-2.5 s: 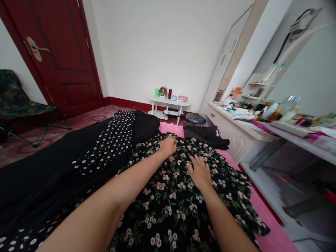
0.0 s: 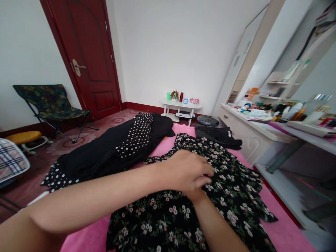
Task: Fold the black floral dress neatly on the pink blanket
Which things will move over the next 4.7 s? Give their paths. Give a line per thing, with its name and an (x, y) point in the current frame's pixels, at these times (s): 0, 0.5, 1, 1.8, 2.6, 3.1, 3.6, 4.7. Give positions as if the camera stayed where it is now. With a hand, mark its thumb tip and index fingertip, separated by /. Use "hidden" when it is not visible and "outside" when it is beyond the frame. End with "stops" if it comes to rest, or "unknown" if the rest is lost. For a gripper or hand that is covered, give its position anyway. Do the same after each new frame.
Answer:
black floral dress: (197, 200) (189, 192) (190, 190) (187, 195) (206, 186) (206, 178) (203, 174) (205, 186)
left hand: (210, 178)/(210, 175) (139, 191)/(138, 179) (135, 203)/(135, 198) (133, 206)/(131, 209) (210, 227)/(213, 227) (198, 172)/(194, 162) stops
right hand: (177, 172)/(173, 165) (187, 160)/(187, 161) (205, 160)/(207, 155) (194, 149)/(196, 151) (212, 166)/(212, 166) (195, 143)/(197, 145) (195, 134)/(196, 133) (199, 146)/(197, 145)

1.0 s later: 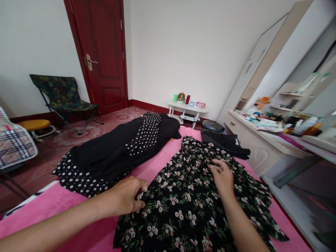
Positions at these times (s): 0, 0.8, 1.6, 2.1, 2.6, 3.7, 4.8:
black floral dress: (197, 196) (195, 201) (213, 193) (212, 185) (209, 180) (211, 194) (215, 204)
left hand: (142, 203)/(142, 197) (142, 207)/(139, 209) (218, 238)/(221, 239) (205, 178)/(200, 167) stops
right hand: (212, 166)/(214, 162) (202, 154)/(204, 156) (218, 173)/(219, 173) (202, 148)/(203, 149) (203, 139)/(203, 138) (206, 151)/(203, 150) (233, 177)/(231, 174)

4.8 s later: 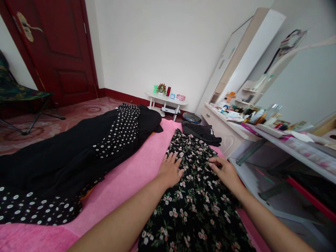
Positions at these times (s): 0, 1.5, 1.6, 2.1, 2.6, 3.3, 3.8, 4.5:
black floral dress: (195, 190) (192, 194) (192, 194) (193, 194) (194, 196) (189, 201) (193, 201) (194, 197)
left hand: (185, 169)/(182, 158) (185, 170)/(182, 159) (184, 170)/(182, 158) (184, 171)/(184, 158) (186, 171)/(189, 163) (174, 159)/(177, 154) (175, 160)/(178, 155) (174, 167)/(181, 170)
right hand: (210, 164)/(208, 162) (213, 197)/(219, 203) (210, 199)/(215, 203) (208, 198)/(218, 204) (224, 165)/(223, 164) (207, 227)/(194, 198) outside (180, 191)/(178, 181)

